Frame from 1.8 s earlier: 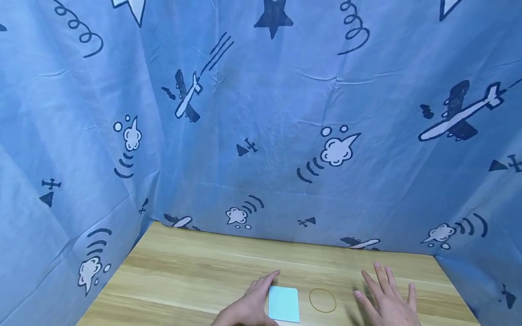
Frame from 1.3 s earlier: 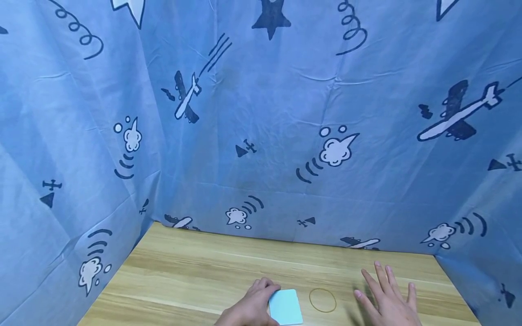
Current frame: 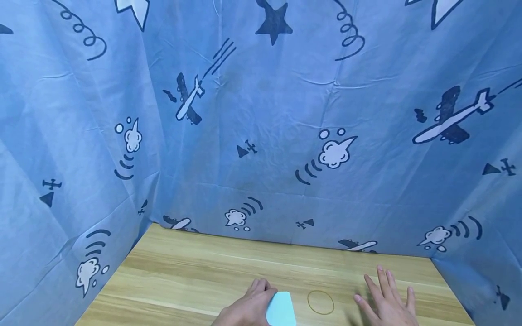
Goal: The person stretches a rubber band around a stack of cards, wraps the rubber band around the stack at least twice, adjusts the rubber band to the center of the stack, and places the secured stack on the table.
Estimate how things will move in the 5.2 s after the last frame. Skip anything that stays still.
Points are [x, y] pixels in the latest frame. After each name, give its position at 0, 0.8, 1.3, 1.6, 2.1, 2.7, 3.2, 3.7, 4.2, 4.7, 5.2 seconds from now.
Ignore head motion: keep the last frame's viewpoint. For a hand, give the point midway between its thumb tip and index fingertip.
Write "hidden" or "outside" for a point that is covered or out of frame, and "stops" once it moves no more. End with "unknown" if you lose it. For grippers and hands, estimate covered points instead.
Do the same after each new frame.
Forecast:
stack of light blue cards: [281, 311] [277, 287] [271, 284] [270, 283] [271, 282] [271, 284] [272, 284] [273, 283] [279, 286] [285, 289] [283, 283]
thin yellow rubber band: [321, 302] [321, 302] [321, 302] [321, 302] [320, 301] [319, 301] [330, 272] [333, 270] [315, 280] [293, 280] [288, 280]
left hand: [290, 313] [280, 290] [274, 287] [273, 288] [274, 287] [274, 288] [275, 288] [275, 287] [279, 293] [283, 298] [279, 294]
right hand: [368, 285] [362, 284] [348, 281] [336, 287] [335, 294] [337, 294] [342, 267] [340, 263] [321, 269] [301, 273] [296, 275]

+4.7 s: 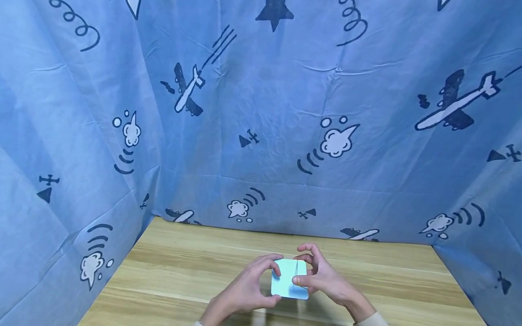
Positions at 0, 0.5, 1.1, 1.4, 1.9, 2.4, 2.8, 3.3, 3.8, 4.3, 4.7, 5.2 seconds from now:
stack of light blue cards: [289, 278] [287, 273] [276, 259] [276, 259] [281, 263] [280, 260] [275, 253] [277, 257] [285, 272] [292, 281] [292, 287] [294, 293]
thin yellow rubber band: [297, 270] [292, 269] [285, 258] [287, 263] [282, 270] [286, 261] [284, 255] [286, 258] [294, 274] [306, 285] [306, 290] [308, 294]
left hand: [288, 287] [284, 283] [275, 274] [274, 273] [279, 274] [277, 273] [273, 268] [272, 271] [278, 282] [285, 289] [285, 294] [283, 298]
right hand: [304, 263] [300, 265] [306, 266] [297, 286] [286, 290] [294, 285] [295, 282] [300, 273] [306, 274] [301, 269] [301, 264] [304, 264]

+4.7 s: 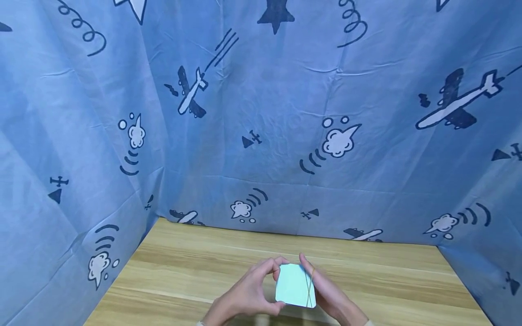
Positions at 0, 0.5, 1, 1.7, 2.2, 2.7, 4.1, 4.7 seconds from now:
stack of light blue cards: [295, 285] [297, 291] [302, 295] [300, 301] [288, 284] [287, 271] [290, 275] [290, 275]
thin yellow rubber band: [309, 288] [311, 292] [315, 293] [312, 303] [297, 285] [293, 271] stops
left hand: [288, 292] [287, 296] [289, 295] [287, 295] [279, 286] [280, 279] [283, 284] [283, 284]
right hand: [304, 263] [307, 263] [304, 262] [305, 272] [318, 264] [306, 270] [300, 275] [298, 275]

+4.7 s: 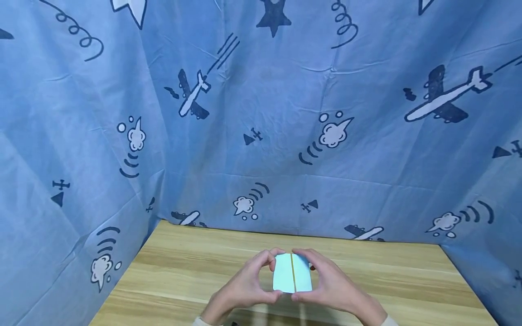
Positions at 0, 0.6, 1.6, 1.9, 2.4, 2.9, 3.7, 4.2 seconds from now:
stack of light blue cards: [292, 273] [287, 265] [288, 263] [288, 264] [289, 266] [291, 263] [290, 258] [293, 261]
thin yellow rubber band: [294, 273] [288, 264] [288, 263] [288, 264] [288, 266] [289, 263] [288, 258] [292, 260]
left hand: [285, 283] [280, 273] [280, 267] [279, 270] [280, 271] [282, 268] [282, 264] [279, 262]
right hand: [300, 273] [290, 264] [292, 262] [296, 264] [294, 266] [299, 263] [309, 260] [311, 260]

